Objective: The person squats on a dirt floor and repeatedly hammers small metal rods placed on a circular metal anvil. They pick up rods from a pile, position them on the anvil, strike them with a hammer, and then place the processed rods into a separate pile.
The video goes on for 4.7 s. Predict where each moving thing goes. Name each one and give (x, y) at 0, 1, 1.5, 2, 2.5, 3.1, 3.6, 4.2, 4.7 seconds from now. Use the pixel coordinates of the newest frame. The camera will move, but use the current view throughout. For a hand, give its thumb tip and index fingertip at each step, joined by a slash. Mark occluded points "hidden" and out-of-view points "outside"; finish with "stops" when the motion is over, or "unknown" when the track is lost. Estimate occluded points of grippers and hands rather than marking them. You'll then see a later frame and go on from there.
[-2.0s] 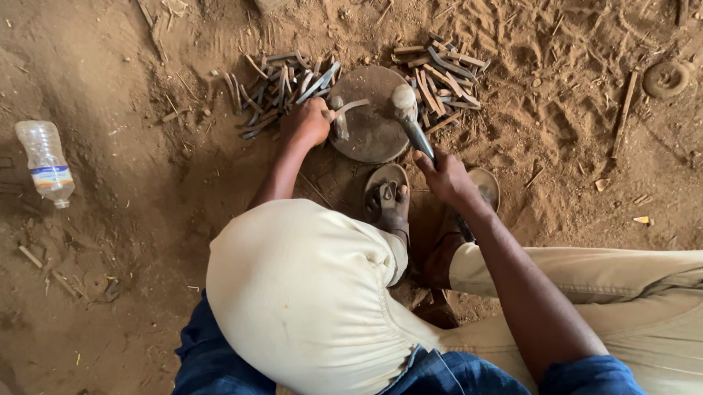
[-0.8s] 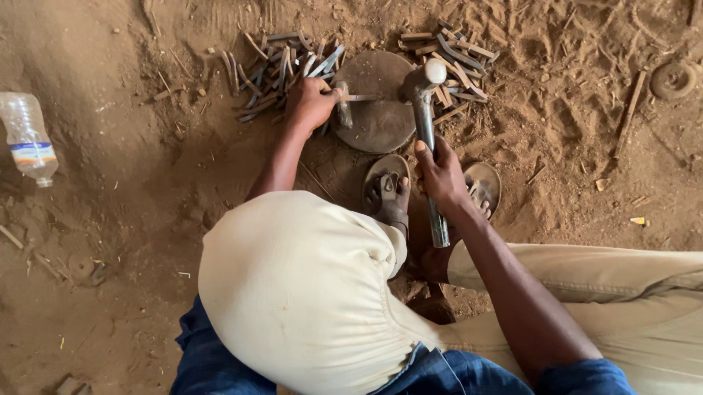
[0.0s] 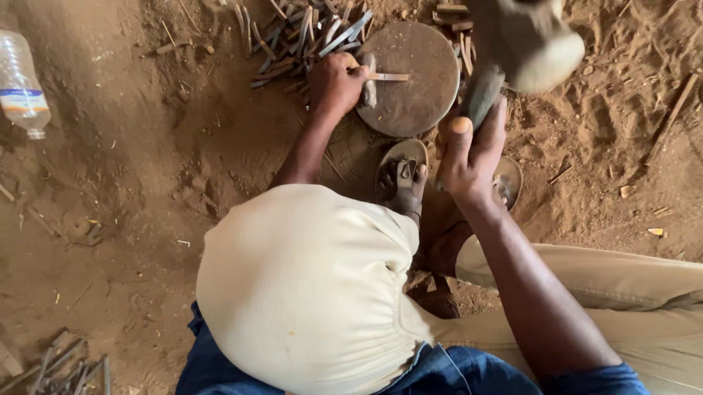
steel hammer: (489, 82) (464, 110) (447, 115) (450, 110) (419, 119) (416, 127) (413, 126) (424, 112) (451, 115)
short curved metal rod: (382, 77) (375, 73) (336, 57) hidden hidden hidden hidden hidden hidden
short rusty metal rod: hidden hidden hidden hidden hidden hidden (486, 79) (364, 57) (376, 67)
left hand: (364, 70)/(356, 76) (361, 65)/(351, 76) (321, 58)/(319, 76) (344, 33)/(337, 21) (476, 76)/(477, 71) (480, 50)/(489, 68) (503, 64)/(496, 64) (342, 38)/(336, 28) (356, 62)/(348, 52)
right hand: (460, 113)/(452, 108) (454, 127)/(454, 137) (442, 134)/(455, 130) (444, 135)/(449, 138) (427, 148)/(440, 140) (426, 152)/(434, 145) (425, 153)/(432, 143) (430, 145)/(444, 135) (441, 136)/(446, 127)

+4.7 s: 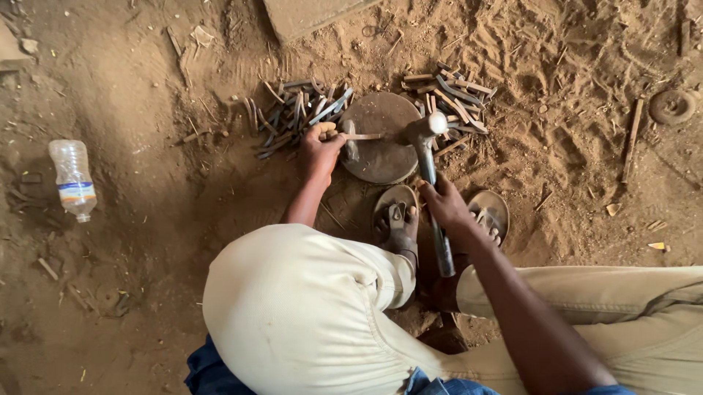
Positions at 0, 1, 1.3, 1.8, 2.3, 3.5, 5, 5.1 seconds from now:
steel hammer: (427, 165) (405, 141) (483, 139) (408, 155) (387, 155) (410, 162) (419, 167) (420, 163)
short rusty metal rod: (360, 136) (366, 140) (370, 143) (362, 143) hidden (368, 167) (377, 169) (374, 169)
left hand: (343, 135)/(336, 128) (356, 137)/(343, 144) (356, 140)/(343, 150) (349, 139)/(339, 150) (351, 140)/(340, 148) (366, 184)/(371, 195) (371, 188)/(374, 193) (366, 186)/(373, 188)
right hand: (421, 183)/(427, 175) (412, 159)/(415, 148) (426, 155)/(423, 133) (415, 170)/(419, 172) (391, 168)/(399, 167) (408, 175)/(416, 176) (419, 179)/(426, 188) (420, 176)/(429, 189)

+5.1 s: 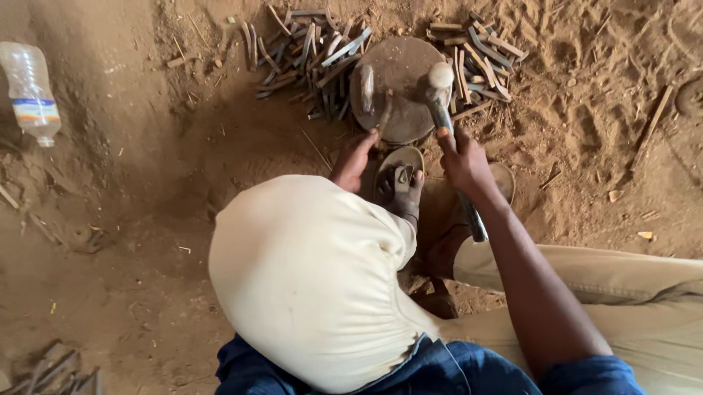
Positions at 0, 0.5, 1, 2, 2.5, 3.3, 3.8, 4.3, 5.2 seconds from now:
steel hammer: (442, 115) (438, 114) (434, 116) (424, 128) (427, 118) (432, 112) stops
short rusty metal rod: (384, 115) (349, 80) hidden hidden hidden hidden hidden hidden hidden
short rusty metal rod: hidden hidden hidden hidden (512, 38) (372, 112) (382, 113) (387, 108) (376, 92)
left hand: (373, 133)/(380, 137) (342, 94)/(346, 111) (383, 10)/outside (460, 69)/(458, 85) (515, 35)/(516, 21) (359, 125)/(362, 133) (377, 134)/(372, 125) (382, 128)/(374, 115) (368, 92)/(360, 80)
right hand: (441, 129)/(445, 145) (440, 129)/(443, 135) (435, 135)/(439, 140) (427, 142)/(438, 141) (429, 138)/(440, 140) (432, 137)/(437, 143) stops

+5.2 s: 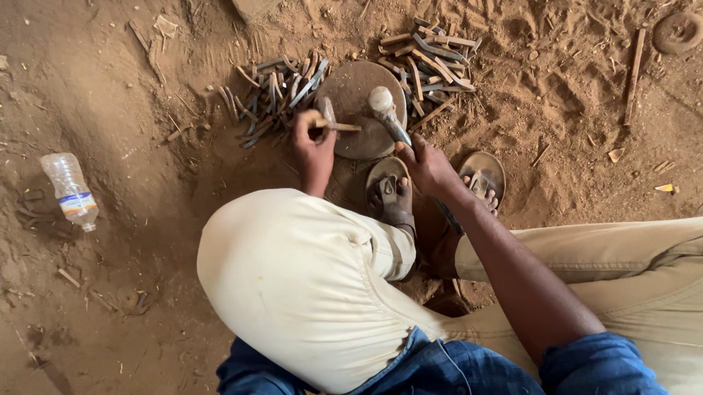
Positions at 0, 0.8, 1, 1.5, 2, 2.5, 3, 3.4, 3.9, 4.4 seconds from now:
steel hammer: (395, 128) (379, 135) (387, 125) (385, 123) (401, 125) (393, 125) (378, 125) (361, 130) (392, 127) (371, 135)
short rusty metal rod: (338, 126) (356, 141) stops
left hand: (332, 128)/(321, 120) (351, 157)/(346, 155) (352, 158)/(346, 155) (350, 157)/(345, 156) (350, 156)/(348, 158) (352, 156)/(358, 170) (353, 157)/(355, 172) (353, 155)/(355, 171) (352, 157)/(344, 168) (352, 155)/(349, 169)
right hand: (399, 146)/(407, 154) (385, 150)/(397, 141) (395, 142)/(402, 150) (393, 143)/(402, 149) (404, 140)/(411, 140) (396, 139)/(406, 155) (383, 137)/(394, 150) (372, 144)/(385, 150) (396, 142)/(409, 148) (382, 147)/(395, 152)

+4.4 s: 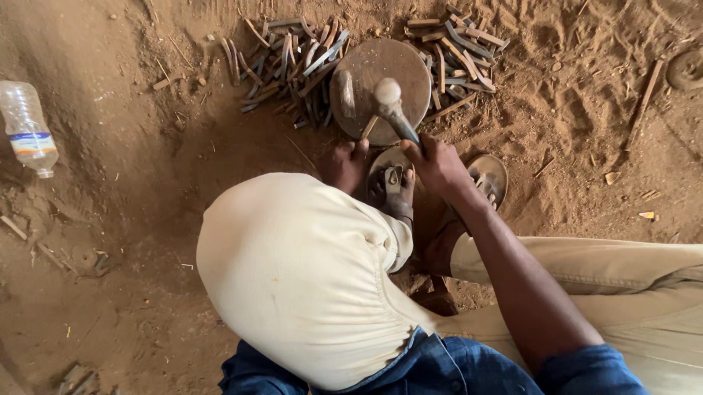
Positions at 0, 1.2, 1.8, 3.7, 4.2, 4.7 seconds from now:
steel hammer: (402, 125) (432, 120) (431, 120) (547, 133) stops
short rusty metal rod: (368, 129) (366, 126) (305, 66) hidden hidden hidden
left hand: (366, 141)/(358, 155) (357, 135)/(363, 148) (298, 87)/(286, 94) unknown
right hand: (408, 140)/(416, 147) (428, 135)/(437, 144) (432, 139)/(439, 148) (449, 70)/(454, 41) (442, 70)/(443, 69) (434, 33)/(430, 21)

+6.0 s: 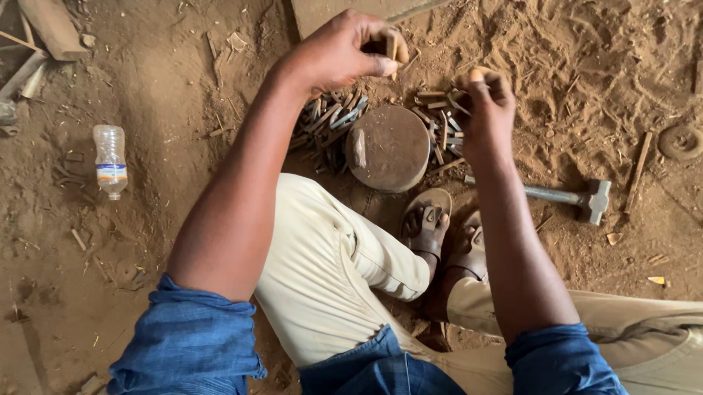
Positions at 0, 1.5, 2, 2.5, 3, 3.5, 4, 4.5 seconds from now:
steel hammer: (562, 197) (560, 206) (583, 210) (485, 119) (408, 155) (407, 159) (421, 167) (422, 163)
yellowish bent metal rod: (392, 53) (373, 73) (369, 153) stops
left hand: (394, 71)/(402, 62) (362, 65)/(359, 70) (362, 155)/(360, 149) (355, 145)/(350, 149) (365, 144)/(356, 145) (365, 145)/(356, 149) (359, 142)/(354, 158) (362, 147)/(354, 154)
right hand: (471, 75)/(471, 74) (517, 191)/(524, 196) (581, 196)/(574, 203) (459, 158)/(474, 145) (411, 180)/(415, 175) (413, 182)/(419, 181) (421, 182)/(429, 185) (423, 181)/(425, 191)

